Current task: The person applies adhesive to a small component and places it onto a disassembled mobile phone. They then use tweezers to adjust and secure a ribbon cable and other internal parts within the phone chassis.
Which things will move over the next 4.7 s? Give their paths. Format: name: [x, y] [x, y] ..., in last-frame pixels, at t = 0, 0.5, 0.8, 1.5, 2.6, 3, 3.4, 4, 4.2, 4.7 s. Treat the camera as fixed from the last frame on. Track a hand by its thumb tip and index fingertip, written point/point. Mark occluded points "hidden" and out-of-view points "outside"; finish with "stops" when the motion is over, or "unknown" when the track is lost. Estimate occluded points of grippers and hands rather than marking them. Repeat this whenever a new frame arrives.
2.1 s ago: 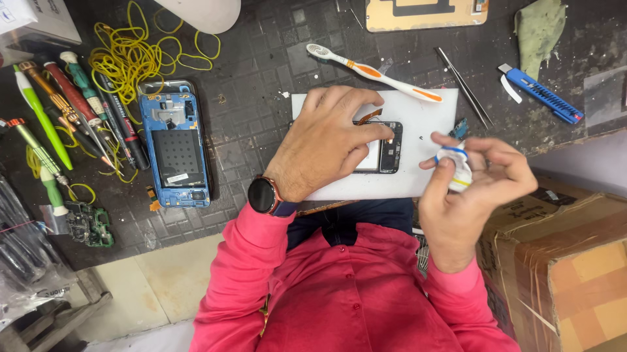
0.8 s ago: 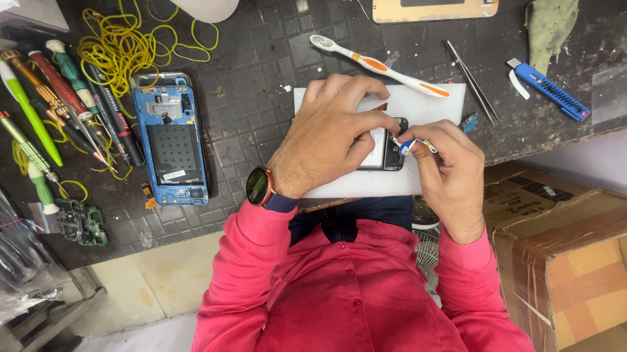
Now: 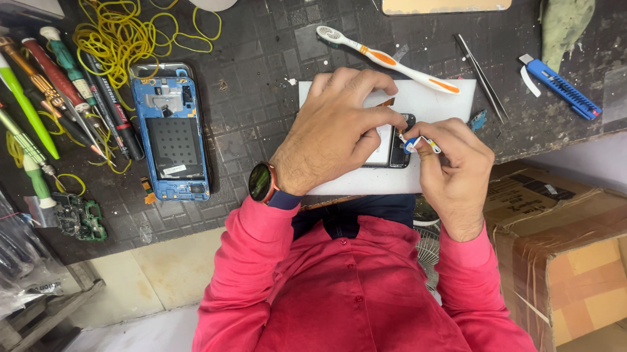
white and blue glue tube: [416, 144] [417, 144] [417, 149] [332, 189] [348, 208] [352, 150] [344, 157] stops
orange ribbon cable: [384, 104] [386, 102] [388, 103] [387, 132] stops
left hand: [369, 134]/[398, 127] [370, 134]/[399, 125] [374, 134]/[399, 124] [345, 188]/[349, 158] [354, 216]/[339, 192] [363, 161]/[361, 124] [362, 160]/[357, 125] stops
right hand: [419, 139]/[413, 128] [422, 139]/[415, 130] [422, 145]/[417, 137] [366, 243]/[366, 191] outside [415, 111]/[407, 108] [407, 158]/[413, 150] [399, 163]/[406, 153] [397, 165]/[405, 152] [391, 163]/[406, 158]

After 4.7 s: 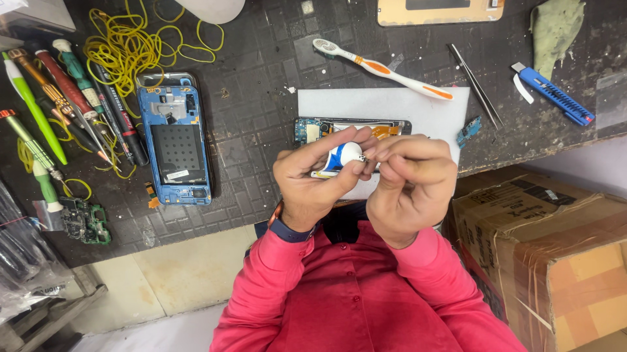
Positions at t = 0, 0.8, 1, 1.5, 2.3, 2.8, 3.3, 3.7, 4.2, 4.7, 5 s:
left hand: [359, 162]/[353, 129] [360, 159]/[353, 133] [358, 158]/[340, 119] [358, 161]/[334, 164] [362, 160]/[334, 169] [365, 163]/[340, 170] [362, 160]/[335, 169] [361, 159]/[335, 158] [358, 158]/[352, 136] [349, 161]/[358, 143] [347, 158]/[359, 142]
right hand: [385, 165]/[400, 159] [383, 153]/[398, 155] [380, 159]/[394, 157] [378, 159]/[405, 158] [380, 157]/[402, 161] [377, 164]/[402, 169] [371, 166]/[398, 169] [378, 170]/[405, 164] [387, 167]/[403, 157] [389, 172]/[410, 162] [379, 177]/[404, 172]

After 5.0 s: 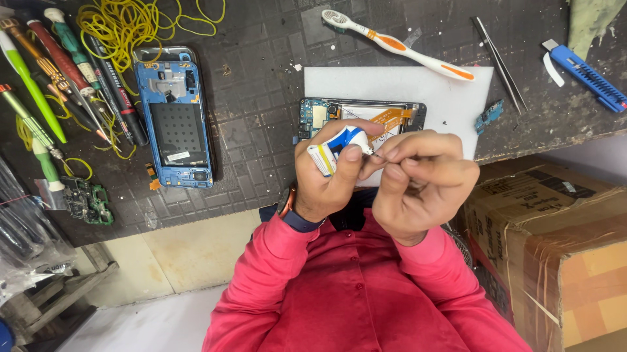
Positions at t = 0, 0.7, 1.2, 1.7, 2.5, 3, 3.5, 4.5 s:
white and blue glue tube: [339, 147] [340, 142] [346, 140] [347, 139] [352, 144] [316, 167] [315, 161] [354, 178]
thin metal needle: [383, 159] [374, 155] [373, 157] [369, 153] [374, 158] [354, 124] stops
left hand: [356, 144]/[370, 127] [352, 135]/[374, 118] [352, 134]/[376, 121] [352, 132]/[371, 112] [357, 138]/[375, 116] [318, 165]/[350, 137] [321, 158]/[344, 126] [371, 165]/[373, 133]
right hand: [390, 166]/[418, 160] [382, 153]/[402, 155] [379, 159]/[398, 161] [378, 154]/[391, 160] [382, 163]/[403, 166] [464, 59]/[480, 63] [416, 112]/[423, 105] [384, 179]/[392, 179]

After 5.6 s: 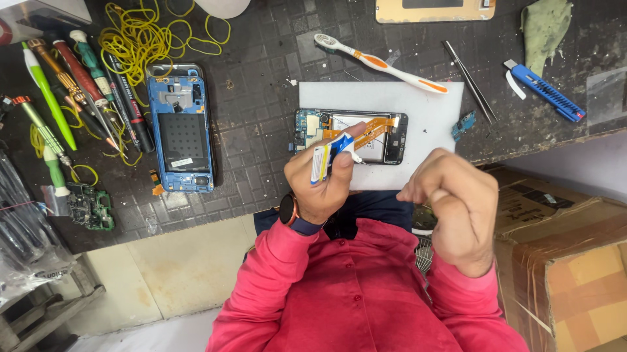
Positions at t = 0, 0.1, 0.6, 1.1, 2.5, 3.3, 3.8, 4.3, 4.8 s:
white and blue glue tube: [332, 154] [332, 156] [353, 162] [365, 160] [194, 116] [104, 18] stops
orange ribbon cable: [367, 132] [367, 132] [367, 132] [367, 132] [367, 132] [368, 123] [372, 176] [376, 162] [372, 141]
left hand: [349, 150]/[354, 136] [349, 153]/[354, 134] [367, 160]/[368, 152] [380, 170]/[364, 152] [192, 116]/[194, 108] [369, 148]/[369, 126] [366, 194]/[364, 175] [364, 182]/[366, 161] [363, 168]/[365, 155]
right hand: [433, 187]/[427, 199] [439, 191]/[431, 205] [377, 166]/[375, 137] [394, 160]/[388, 157] [420, 185]/[425, 177] [410, 142]/[412, 136] [410, 196]/[411, 191] [414, 179]/[416, 175] [410, 162]/[413, 148]

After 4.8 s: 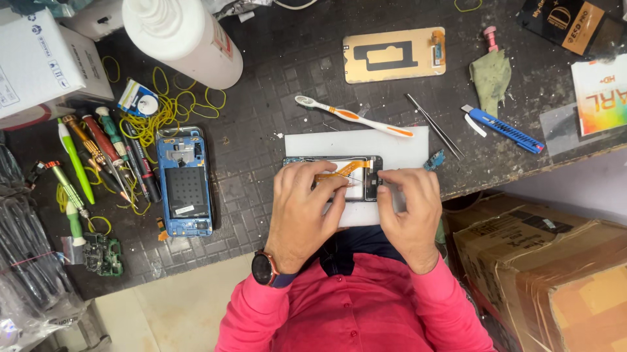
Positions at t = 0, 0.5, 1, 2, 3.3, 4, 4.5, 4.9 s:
left hand: [342, 193]/[341, 182] [356, 193]/[351, 158] [345, 178]/[343, 159] [338, 149]/[334, 139] [334, 159]/[333, 150] [326, 145]/[322, 136] [323, 143]/[319, 135] [319, 142]/[317, 137]
right hand: [384, 186]/[383, 174] [379, 186]/[375, 166] [386, 184]/[389, 162] [381, 180]/[384, 163] [368, 189]/[372, 171] [368, 189]/[373, 171] [369, 189]/[375, 171] [372, 188]/[379, 170]

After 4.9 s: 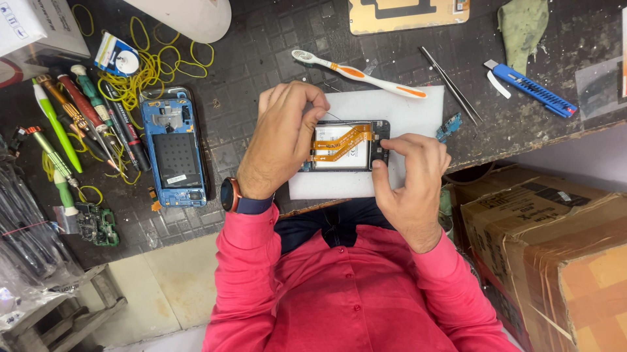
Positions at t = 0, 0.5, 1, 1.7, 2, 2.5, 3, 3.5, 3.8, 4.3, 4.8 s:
thin metal needle: [334, 116] [334, 102] [334, 86] stops
orange ribbon cable: [342, 144] [342, 144] [342, 144] [352, 140] [352, 141] [353, 140] [368, 123] [367, 127] [369, 126] [354, 132] [352, 133]
left hand: [320, 110]/[318, 105] [316, 116]/[335, 105] [323, 116]/[323, 82] [363, 144]/[361, 129] [363, 142]/[358, 132] [365, 142]/[360, 130] [351, 135]/[361, 122] [359, 142]/[363, 121] [356, 142]/[364, 120] [359, 142]/[359, 115] [359, 141]/[358, 116]
right hand: [379, 163]/[387, 143] [381, 162]/[387, 144] [380, 163]/[388, 140] [377, 161]/[379, 136] [379, 162]/[380, 135] [377, 162]/[378, 137] [383, 141]/[389, 124] [473, 107]/[481, 87] [393, 158]/[386, 139] [396, 165]/[377, 141] [398, 163]/[383, 139]

